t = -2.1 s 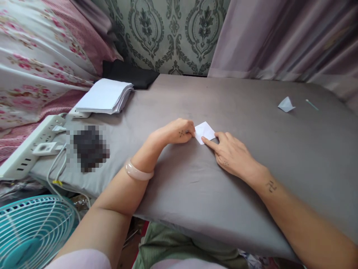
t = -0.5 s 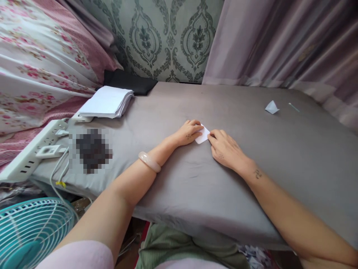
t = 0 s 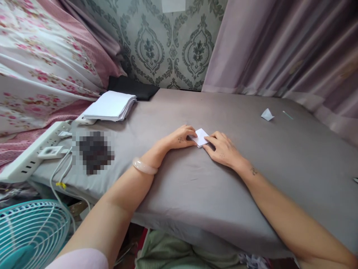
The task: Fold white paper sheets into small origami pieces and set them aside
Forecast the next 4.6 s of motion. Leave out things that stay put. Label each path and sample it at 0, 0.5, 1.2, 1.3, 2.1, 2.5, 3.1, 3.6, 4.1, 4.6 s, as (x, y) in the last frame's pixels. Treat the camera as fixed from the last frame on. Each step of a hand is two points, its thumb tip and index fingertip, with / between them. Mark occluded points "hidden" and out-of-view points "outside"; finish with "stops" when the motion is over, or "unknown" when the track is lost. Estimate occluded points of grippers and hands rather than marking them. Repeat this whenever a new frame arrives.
small folded white paper: (200, 137) (201, 138) (203, 143) (203, 143) (202, 144) (203, 144) (202, 144) (203, 144) (208, 142) (209, 126)
left hand: (198, 145)/(198, 139) (195, 139)/(196, 142) (193, 138)/(191, 142) (193, 138)/(191, 142) (192, 140)/(189, 142) (191, 139)/(202, 138) (188, 140)/(199, 142) (199, 140)/(196, 138) (211, 136)/(208, 135) (206, 127)/(199, 128)
right hand: (205, 146)/(203, 141) (210, 142)/(207, 144) (214, 141)/(214, 145) (214, 141)/(214, 146) (212, 141)/(215, 146) (214, 142)/(208, 136) (210, 141)/(203, 139) (208, 139)/(205, 136) (212, 135)/(209, 137) (209, 134)/(205, 131)

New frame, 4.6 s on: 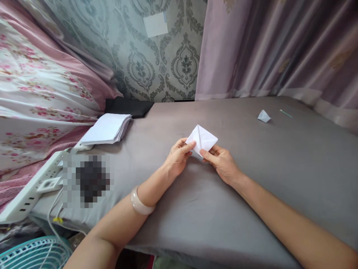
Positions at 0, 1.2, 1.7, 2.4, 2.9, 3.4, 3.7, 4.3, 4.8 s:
small folded white paper: (201, 140) (202, 146) (200, 150) (198, 151) (198, 151) (197, 152) (196, 151) (200, 151) (201, 152)
left hand: (197, 142)/(192, 142) (200, 149)/(197, 141) (193, 149)/(191, 151) (191, 153)/(189, 156) (189, 152)/(188, 154) (189, 153)/(186, 155) (189, 153)/(186, 155) (189, 154)/(201, 148) (188, 154)/(201, 151)
right hand: (201, 150)/(198, 144) (207, 149)/(206, 151) (210, 151)/(205, 152) (208, 153)/(207, 157) (207, 151)/(210, 157) (206, 151)/(210, 157) (206, 151)/(211, 157) (206, 152)/(213, 158) (215, 149)/(212, 147)

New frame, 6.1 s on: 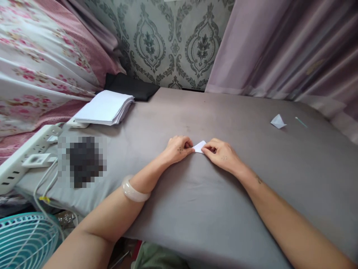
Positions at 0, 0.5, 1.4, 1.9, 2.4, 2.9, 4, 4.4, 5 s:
small folded white paper: (200, 147) (202, 147) (209, 141) (206, 145) (204, 143) (198, 148) (201, 142) (199, 142) (203, 145)
left hand: (194, 150)/(192, 149) (193, 151)/(192, 149) (201, 145)/(199, 143) (201, 146)/(199, 146) (204, 142)/(199, 145) (203, 141)/(196, 145) (198, 141)/(196, 141) (199, 140)/(198, 141) (202, 140)/(201, 143)
right hand: (203, 149)/(203, 154) (204, 149)/(204, 144) (208, 145)/(216, 141) (210, 142)/(210, 145) (204, 146)/(202, 145) (207, 143)/(205, 144) (210, 139)/(205, 139) (207, 142)/(202, 139) (205, 141)/(205, 144)

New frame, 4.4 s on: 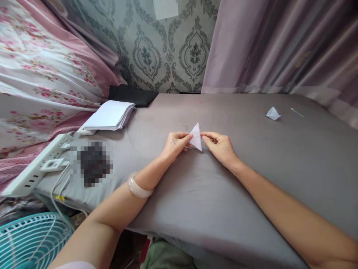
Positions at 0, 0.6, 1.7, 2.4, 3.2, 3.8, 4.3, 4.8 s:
small folded white paper: (196, 137) (199, 140) (201, 139) (199, 138) (200, 132) (196, 135) (200, 138) (203, 141)
left hand: (195, 135)/(196, 137) (198, 135)/(198, 139) (198, 133)/(198, 139) (199, 140)/(192, 141) (200, 136)/(194, 124) (195, 130)/(192, 132) (199, 140)/(197, 140) (204, 145)/(198, 148)
right hand: (203, 137)/(198, 135) (200, 136)/(201, 139) (204, 133)/(203, 139) (202, 139)/(202, 143) (203, 135)/(209, 126) (197, 138)/(196, 135) (205, 131)/(201, 138) (204, 131)/(204, 140)

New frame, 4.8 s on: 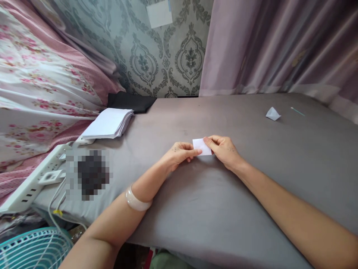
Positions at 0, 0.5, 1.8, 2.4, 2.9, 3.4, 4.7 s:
small folded white paper: (202, 146) (197, 145) (198, 153) stops
left hand: (204, 151)/(197, 153) (202, 147)/(196, 151) (196, 157)/(194, 158) (189, 152)/(191, 155) (189, 151)/(190, 154) (189, 151)/(189, 154) (188, 152)/(199, 148)
right hand: (202, 137)/(203, 145) (199, 141)/(201, 149) (205, 158)/(200, 157) (204, 150)/(204, 155) (203, 148)/(206, 154) (202, 148)/(206, 154) (211, 141)/(210, 140)

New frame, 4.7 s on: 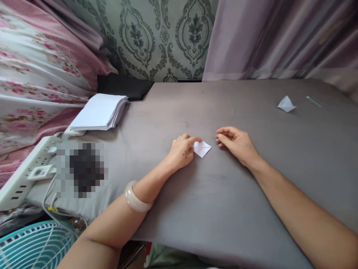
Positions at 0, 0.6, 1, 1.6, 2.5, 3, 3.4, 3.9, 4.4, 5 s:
small folded white paper: (202, 149) (202, 148) (200, 149) (197, 146) (196, 147) (198, 148) (201, 148) (198, 154) (201, 132) (203, 138)
left hand: (190, 147)/(202, 142) (190, 147)/(201, 142) (190, 146)/(201, 141) (183, 138)/(188, 134) (184, 138)/(189, 137) (196, 147)/(194, 145) (199, 147)/(197, 147) (202, 146)/(199, 135) (202, 140)/(198, 138) (198, 140)/(197, 141)
right hand: (216, 136)/(215, 134) (217, 149)/(207, 149) (211, 151)/(200, 147) (203, 157)/(193, 148) (203, 157)/(198, 152) (201, 146)/(199, 148) (203, 145)/(200, 135) (201, 150)/(203, 149) (203, 140)/(202, 138) (209, 140)/(206, 141)

